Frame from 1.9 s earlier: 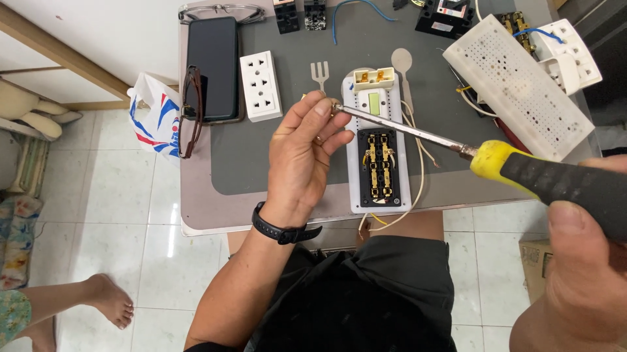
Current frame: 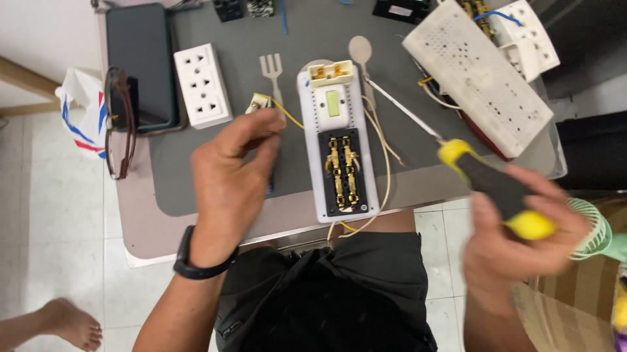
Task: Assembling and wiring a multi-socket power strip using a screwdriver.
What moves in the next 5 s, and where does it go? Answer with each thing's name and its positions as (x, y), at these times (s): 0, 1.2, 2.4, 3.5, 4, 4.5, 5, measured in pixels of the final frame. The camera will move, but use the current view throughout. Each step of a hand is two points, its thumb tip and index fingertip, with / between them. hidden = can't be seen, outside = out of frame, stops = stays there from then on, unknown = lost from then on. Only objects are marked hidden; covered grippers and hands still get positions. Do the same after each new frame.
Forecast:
large yellow and black screwdriver: (453, 153) (398, 182) stops
slim black precision screwdriver with blue cap: hidden (277, 148) (350, 177) (385, 159) (356, 124) (349, 122) (343, 129)
small silver screw: hidden hidden (270, 153) (296, 143) (297, 135) stops
left hand: (272, 139)/(276, 118) (202, 193)/(203, 204) (261, 154)/(265, 144) (272, 164)/(282, 146) (340, 213)/(328, 189) (342, 206)/(328, 186) (344, 208)/(329, 187)
right hand: (486, 186)/(537, 202) (281, 150)/(272, 146) (377, 185)/(380, 177) (388, 155)/(410, 144) (353, 124)/(350, 94) (348, 123)/(344, 94) (337, 129)/(330, 114)

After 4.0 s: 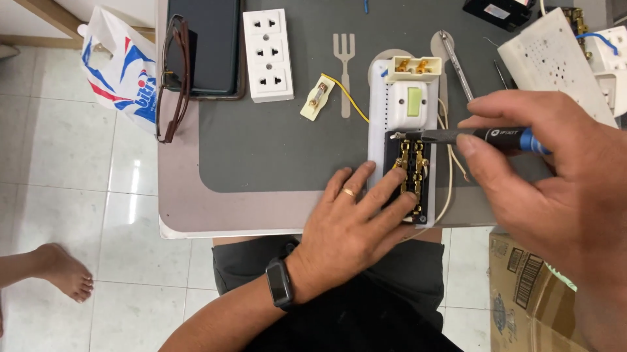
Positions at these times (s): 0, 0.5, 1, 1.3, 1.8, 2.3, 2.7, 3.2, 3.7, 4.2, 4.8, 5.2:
slim black precision screwdriver with blue cap: (475, 138) (465, 134) (458, 141) (460, 125) (427, 110) (426, 120) (427, 116) (417, 111) (421, 108) (425, 101) (417, 121) (417, 121)
small silver screw: (396, 136) (398, 131) (399, 135) (396, 135) hidden hidden hidden (401, 144) (399, 145) (397, 146) (391, 145) (385, 143)
left hand: (413, 224)/(409, 198) (418, 218)/(410, 194) (421, 220)/(412, 196) (421, 220)/(410, 196) (399, 236)/(407, 199) (399, 241)/(412, 173) (429, 231)/(411, 183) (427, 229)/(411, 181) (430, 227)/(412, 179) (426, 229)/(410, 182) (423, 229)/(408, 183) (414, 228)/(402, 182)
right hand: (470, 136)/(480, 103) (464, 135)/(468, 101) (448, 139)/(447, 121) (412, 127)/(474, 131) (395, 113)/(402, 80) (436, 123)/(409, 95) (423, 129)/(427, 91) (414, 121)/(440, 100) (411, 122)/(456, 89) (407, 110)/(468, 97) (407, 103)/(483, 77) (417, 100)/(501, 94)

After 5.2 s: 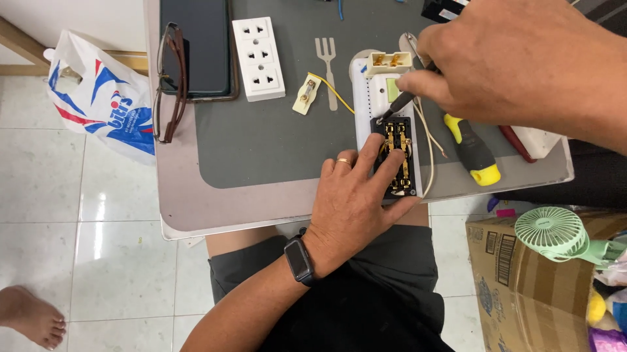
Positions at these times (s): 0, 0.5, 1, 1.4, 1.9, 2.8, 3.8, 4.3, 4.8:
slim black precision screwdriver with blue cap: (405, 98) (409, 97) (396, 112) hidden hidden (389, 114) (397, 113) hidden hidden
right hand: (404, 79)/(471, 68) (408, 82)/(488, 86) (460, 105)/(457, 117) (487, 101)/(426, 101) (412, 94)/(407, 107) (395, 107)/(429, 91) (405, 116)/(443, 98) (442, 103)/(433, 117) (442, 112)/(445, 131)

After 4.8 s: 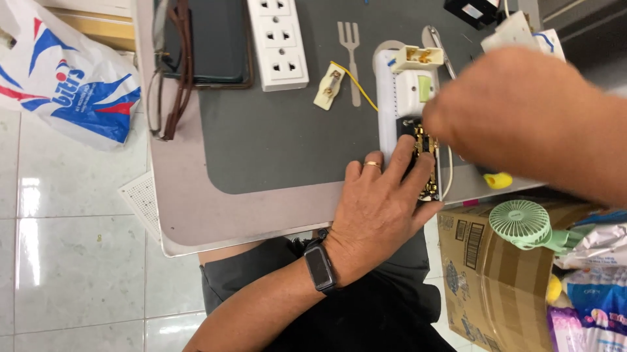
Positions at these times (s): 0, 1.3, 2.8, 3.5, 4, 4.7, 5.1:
slim black precision screwdriver with blue cap: hidden (491, 196) hidden (501, 197) (478, 206) (467, 200) (462, 197)
small silver screw: (407, 123) (419, 119) stops
left hand: (437, 205)/(423, 160) (407, 215)/(431, 148) (428, 206)/(431, 147) (428, 207)/(431, 146) (426, 206)/(432, 146) (430, 206)/(435, 144) (439, 205)/(434, 143)
right hand: (480, 119)/(483, 140) (502, 201)/(506, 190) (462, 224)/(484, 178) (470, 217)/(547, 201) (484, 217)/(537, 216) (539, 203)/(527, 206) (506, 199)/(516, 210)

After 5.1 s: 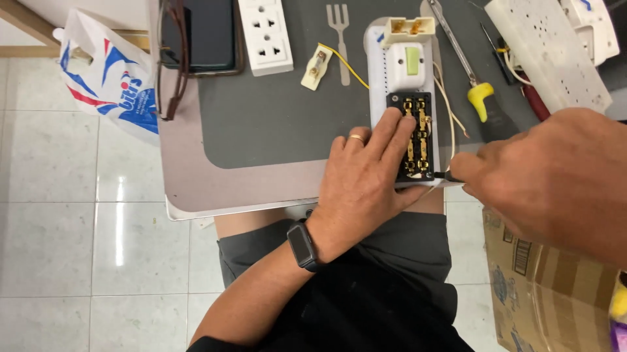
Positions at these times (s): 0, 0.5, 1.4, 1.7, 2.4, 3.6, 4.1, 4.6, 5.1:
slim black precision screwdriver with blue cap: (449, 176) (582, 104) (488, 53) (480, 63) (466, 75) (508, 85) (519, 82) (509, 87) (547, 93)
white three-outlet socket cover: (265, 29) (265, 29) (265, 29) (265, 29) (271, 21) (414, 114) (419, 121) (431, 115) (418, 118)
small cream fuse holder cover: (316, 66) (316, 66) (332, 82) (323, 105) (316, 102) stops
white power strip board with switch and wires: (405, 103) (394, 94) (393, 91) (393, 91) (393, 91) (393, 91) (393, 91) (393, 91) (406, 87)
left hand: (427, 186)/(408, 118) (418, 177)/(400, 112) (323, 103)/(324, 77) (312, 121)/(319, 100) (317, 62)/(265, 26) (413, 178)/(446, 63) (417, 171)/(450, 84) (440, 175)/(448, 85) (422, 168)/(406, 70)
right hand: (497, 177)/(506, 189) (571, 112)/(534, 73) (491, 98)/(481, 76) (488, 103)/(477, 83) (476, 110)/(468, 88) (514, 107)/(521, 100) (516, 108)/(525, 100) (512, 107)/(525, 101) (582, 72)/(612, 34)

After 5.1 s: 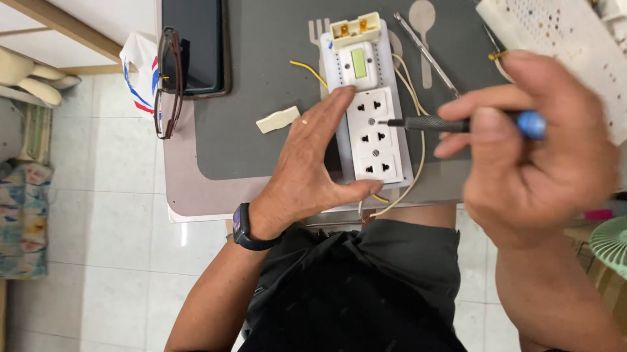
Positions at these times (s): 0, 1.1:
slim black precision screwdriver with blue cap: (456, 124) (384, 95)
white power strip board with switch and wires: (366, 103) (347, 110)
right hand: (490, 103)/(517, 60) (354, 90)/(372, 60)

